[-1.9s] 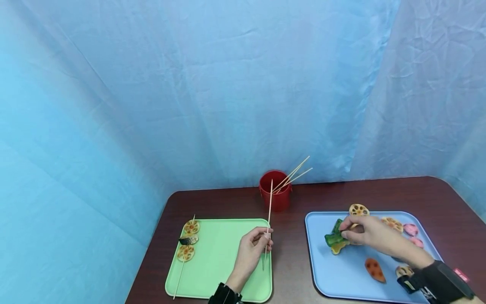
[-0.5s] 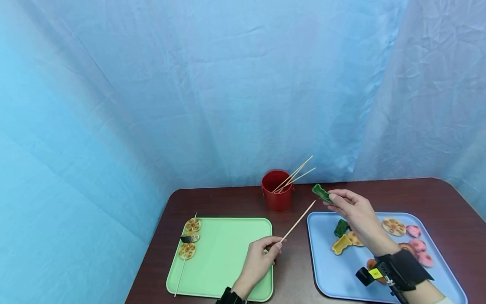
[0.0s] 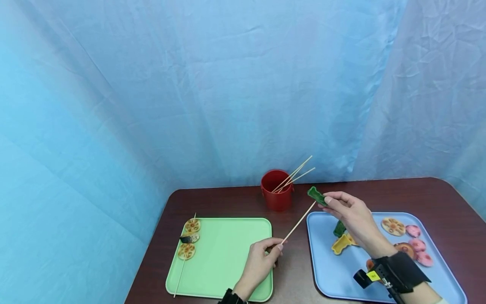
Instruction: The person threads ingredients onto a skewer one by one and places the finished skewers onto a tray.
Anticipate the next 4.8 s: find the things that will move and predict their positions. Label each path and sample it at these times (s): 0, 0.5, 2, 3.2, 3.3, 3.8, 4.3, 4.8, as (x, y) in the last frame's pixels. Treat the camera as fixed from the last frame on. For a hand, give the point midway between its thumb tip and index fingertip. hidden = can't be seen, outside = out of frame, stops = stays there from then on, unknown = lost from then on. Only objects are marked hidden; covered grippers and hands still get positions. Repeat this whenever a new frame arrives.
wooden skewer: (289, 234) (290, 234) (292, 231) (296, 227) (294, 227) (289, 230) stops
green pepper piece: (317, 196) (317, 196) (309, 207) (294, 226) (293, 227) (287, 229) stops
left hand: (286, 244) (286, 244) (290, 240) (295, 235) (294, 236) (288, 238) stops
right hand: (325, 196) (325, 197) (316, 205) (303, 221) (309, 217) (333, 226) (341, 239) (341, 234)

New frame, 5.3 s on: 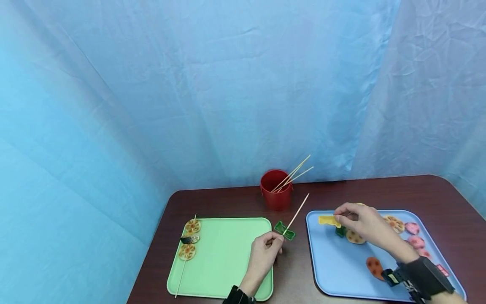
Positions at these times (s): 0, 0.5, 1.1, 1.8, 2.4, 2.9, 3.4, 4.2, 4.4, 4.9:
wooden skewer: (286, 231) (288, 232) (294, 235) (294, 235) (295, 235) (296, 233) (296, 234) (292, 235) stops
green pepper piece: (285, 231) (286, 232) (291, 236) (293, 236) (293, 236) (294, 234) (294, 234) (290, 235) stops
yellow pepper piece: (329, 221) (325, 207) (323, 198) (317, 203) (311, 213) (303, 223) (301, 226) stops
right hand: (334, 217) (334, 203) (333, 194) (327, 201) (319, 210) (312, 220) (311, 222) (338, 216) (338, 218) (337, 221)

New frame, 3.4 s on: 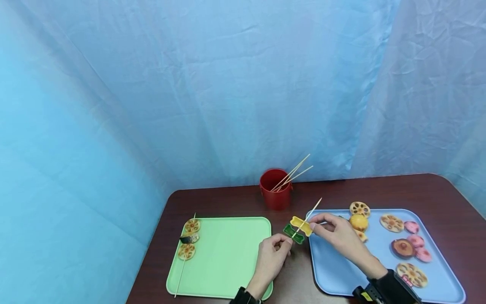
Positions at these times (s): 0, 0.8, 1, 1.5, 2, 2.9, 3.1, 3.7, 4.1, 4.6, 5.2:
green pepper piece: (341, 227) (341, 227) (341, 227) (342, 226) (335, 217) (330, 214) (328, 211) (326, 199) (323, 198) (320, 201) (319, 204)
right hand: (311, 221) (338, 216) (338, 218) (337, 220) (337, 215) (335, 212) (334, 209) (333, 197) (331, 198) (327, 200) (325, 205)

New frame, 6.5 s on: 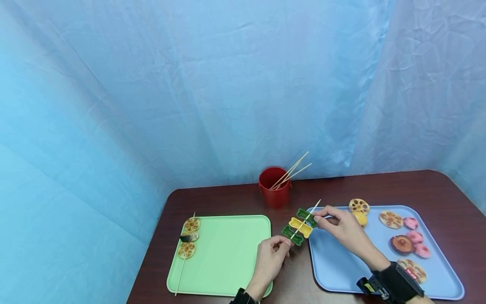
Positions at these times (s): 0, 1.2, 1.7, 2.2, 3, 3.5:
wooden skewer: (293, 236) (268, 234) (231, 233) (207, 247) (202, 253) (208, 222)
green pepper piece: (292, 235) (268, 233) (231, 232) (208, 243) (204, 247) hidden
yellow pepper piece: (300, 227) (275, 224) (235, 221) (211, 233) (206, 237) hidden
green pepper piece: (308, 218) (279, 214) (238, 210) (213, 223) (209, 228) hidden
left hand: (292, 243) (267, 240) (232, 239) (210, 251) (204, 253) (230, 223)
right hand: (315, 217) (314, 214) (314, 214) (315, 213) (317, 215) (319, 204)

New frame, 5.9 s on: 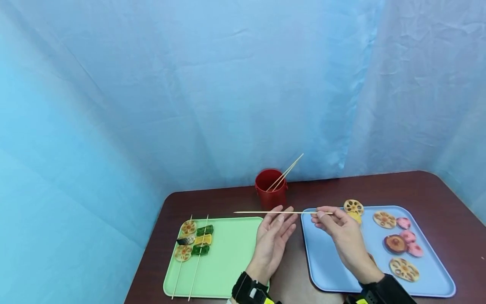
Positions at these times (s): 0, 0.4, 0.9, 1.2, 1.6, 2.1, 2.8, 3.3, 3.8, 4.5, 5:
wooden skewer: (283, 212) (273, 215) (262, 215) (269, 219) (271, 226) (271, 233) (269, 235) (270, 235) (275, 239) (284, 240) (292, 246)
orange grilled chicken wing: (369, 263) (369, 263) (369, 263) (369, 263) (369, 263) (369, 263) (371, 262) (359, 243) (342, 223) (325, 207) (322, 202)
left hand: (284, 210) (280, 211) (271, 215) (276, 222) (277, 231) (276, 236) (275, 238) (275, 239) (280, 244) (288, 246) (294, 253)
right hand: (318, 209) (306, 214) (319, 214) (336, 219) (351, 234) (359, 251) (361, 256) (353, 237) (338, 213) (326, 199) (325, 195)

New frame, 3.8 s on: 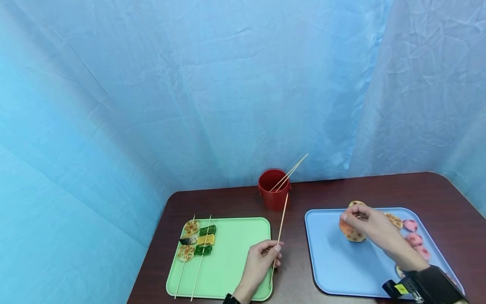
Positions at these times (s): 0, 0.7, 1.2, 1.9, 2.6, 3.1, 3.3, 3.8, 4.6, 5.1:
wooden skewer: (278, 241) (287, 242) (295, 247) (298, 250) (296, 243) (297, 235) (298, 232) (299, 230) (294, 229) (288, 230)
orange grilled chicken wing: (346, 225) (329, 208) (327, 204) (325, 204) (316, 206) (311, 211) (308, 214) (301, 226) (295, 232) (288, 232)
left hand: (283, 245) (291, 248) (297, 254) (300, 256) (299, 249) (298, 242) (298, 242) (299, 240) (295, 240) (288, 240)
right hand: (343, 215) (331, 200) (330, 196) (328, 196) (318, 199) (313, 205) (310, 208) (303, 220) (315, 216) (358, 217)

